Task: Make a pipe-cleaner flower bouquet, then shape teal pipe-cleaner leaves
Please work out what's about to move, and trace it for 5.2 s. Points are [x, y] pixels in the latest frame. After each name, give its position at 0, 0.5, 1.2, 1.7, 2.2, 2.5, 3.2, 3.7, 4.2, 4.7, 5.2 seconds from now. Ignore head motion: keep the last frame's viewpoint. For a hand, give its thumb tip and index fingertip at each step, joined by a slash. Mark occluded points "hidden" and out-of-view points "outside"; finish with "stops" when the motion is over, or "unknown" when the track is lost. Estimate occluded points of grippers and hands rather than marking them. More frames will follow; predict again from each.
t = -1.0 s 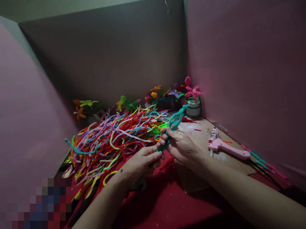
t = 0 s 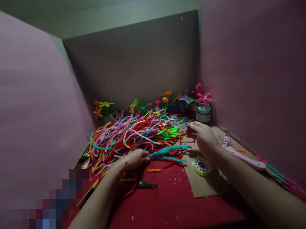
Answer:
bunch of teal pipe cleaners: [164, 152] [159, 151] [167, 144] [178, 138] [176, 143] [177, 140] [185, 128] [167, 114] [215, 81] [192, 123] [172, 139]
teal pipe cleaner: hidden hidden hidden hidden hidden hidden hidden hidden [178, 99] [174, 125] hidden
left hand: [151, 160]/[145, 164] [145, 162]/[143, 162] [162, 160]/[164, 160] [155, 159]/[153, 164] [163, 126]/[165, 125] [162, 116]/[162, 116] [167, 112]/[166, 113] [164, 109]/[162, 107] [156, 129]/[155, 123] [166, 132]/[168, 137] [176, 151]/[174, 149]
right hand: [187, 126]/[187, 129] [174, 149]/[177, 151] [158, 145]/[153, 150] [171, 135]/[168, 140] [171, 137]/[170, 141] [172, 138]/[169, 140] [178, 125]/[176, 124] [161, 111]/[160, 113] [200, 85]/[198, 85] [184, 115]/[185, 117] [168, 133]/[163, 130]

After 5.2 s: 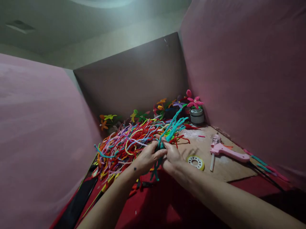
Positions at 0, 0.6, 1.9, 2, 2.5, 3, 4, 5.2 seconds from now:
bunch of teal pipe cleaners: [164, 141] [132, 134] [138, 136] [138, 136] [138, 137] [138, 137] [141, 135] [135, 136]
left hand: [167, 151]/[167, 150] [140, 135]/[137, 139] [144, 136]/[145, 142] [143, 136]/[145, 141] [143, 136]/[146, 140] [143, 137]/[146, 141] [144, 137]/[148, 139] [142, 136]/[143, 135]
right hand: [160, 137]/[156, 135] [166, 125]/[162, 123] [155, 125]/[155, 126] [155, 124]/[155, 125] [157, 127]/[157, 127] [163, 121]/[164, 124] [167, 123]/[167, 127] [153, 147]/[148, 144]

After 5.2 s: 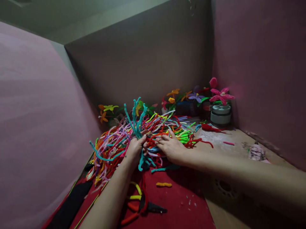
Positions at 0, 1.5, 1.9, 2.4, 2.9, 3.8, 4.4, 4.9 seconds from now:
bunch of teal pipe cleaners: [139, 134] [130, 133] [125, 136] [139, 136] [138, 135] [138, 136] [121, 136] [122, 137]
short teal pipe cleaner: hidden [162, 124] [165, 168] [164, 171] stops
left hand: [149, 135]/[149, 134] [139, 134]/[142, 133] [135, 137]/[137, 136] [146, 136]/[148, 134] [146, 137]/[147, 137] [147, 138]/[149, 139] [131, 134]/[133, 132] [132, 136]/[133, 135]
right hand: [161, 150]/[155, 145] [168, 127]/[169, 129] [171, 158]/[174, 160] [164, 131]/[161, 132] [163, 131]/[162, 130] [167, 126]/[164, 126] [159, 134]/[156, 135] [148, 123]/[142, 124]

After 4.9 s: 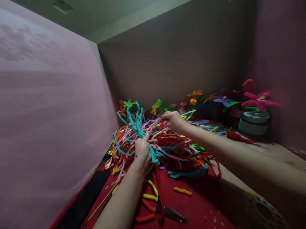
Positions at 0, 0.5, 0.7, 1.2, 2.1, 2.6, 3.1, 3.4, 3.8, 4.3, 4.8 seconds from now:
bunch of teal pipe cleaners: [141, 133] [142, 134] [142, 135] [141, 129] [82, 131] [95, 133] [103, 134] [119, 132] [104, 134] [151, 145] [174, 157]
teal pipe cleaner: hidden hidden [158, 118] [170, 105] hidden hidden hidden hidden hidden hidden hidden
curved teal pipe cleaner: [122, 151] [122, 151] [122, 151] [122, 151] [122, 151] [122, 151] [125, 121] hidden hidden hidden hidden
left hand: [150, 133]/[151, 132] [150, 134]/[151, 131] [149, 135]/[150, 132] [154, 128]/[157, 129] [102, 120]/[111, 124] unknown
right hand: [167, 121]/[160, 123] [160, 126]/[157, 127] [168, 112]/[165, 114] [183, 107]/[183, 108] [179, 130]/[179, 137] [142, 141]/[139, 142] [135, 121]/[134, 126] [130, 136]/[129, 139] [139, 135]/[138, 139] [155, 139]/[163, 146] [176, 146]/[183, 156]

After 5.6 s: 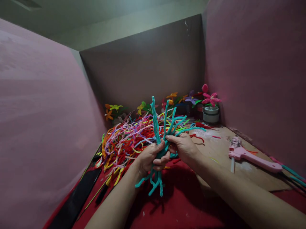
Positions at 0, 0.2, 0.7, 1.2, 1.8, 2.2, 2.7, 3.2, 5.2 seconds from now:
bunch of teal pipe cleaners: [161, 144] [162, 143] [163, 144] [162, 145] [162, 142] [151, 136] [92, 131] hidden [118, 133]
left hand: [164, 141]/[170, 156] [164, 141]/[166, 161] [165, 140]/[169, 156] [165, 141]/[169, 155] [168, 146]/[171, 150] [160, 140]/[156, 151] [105, 125]/[109, 130] unknown
right hand: [166, 137]/[171, 143] [167, 136]/[170, 141] [168, 136]/[168, 137] [169, 136]/[168, 139] [169, 135]/[167, 140] [161, 143]/[157, 142] [134, 130]/[130, 129] [144, 150]/[139, 147] [130, 133]/[130, 135]

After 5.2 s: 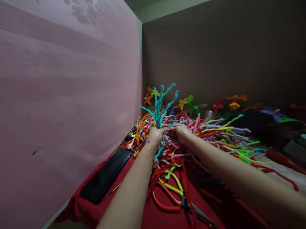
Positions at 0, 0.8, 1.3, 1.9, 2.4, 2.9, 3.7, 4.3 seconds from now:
bunch of teal pipe cleaners: [159, 122] [153, 122] [131, 122] [140, 123] [132, 121] [122, 118] [130, 115] [132, 114]
left hand: [169, 127]/[169, 125] [163, 126]/[164, 127] [138, 126]/[139, 126] [149, 126]/[149, 127] unknown
right hand: [168, 126]/[168, 128] [175, 132]/[177, 131] [155, 136]/[154, 135] [154, 135]/[150, 132] [157, 150]/[156, 144] [158, 151]/[158, 146] [161, 148]/[156, 144] [144, 136]/[147, 130]

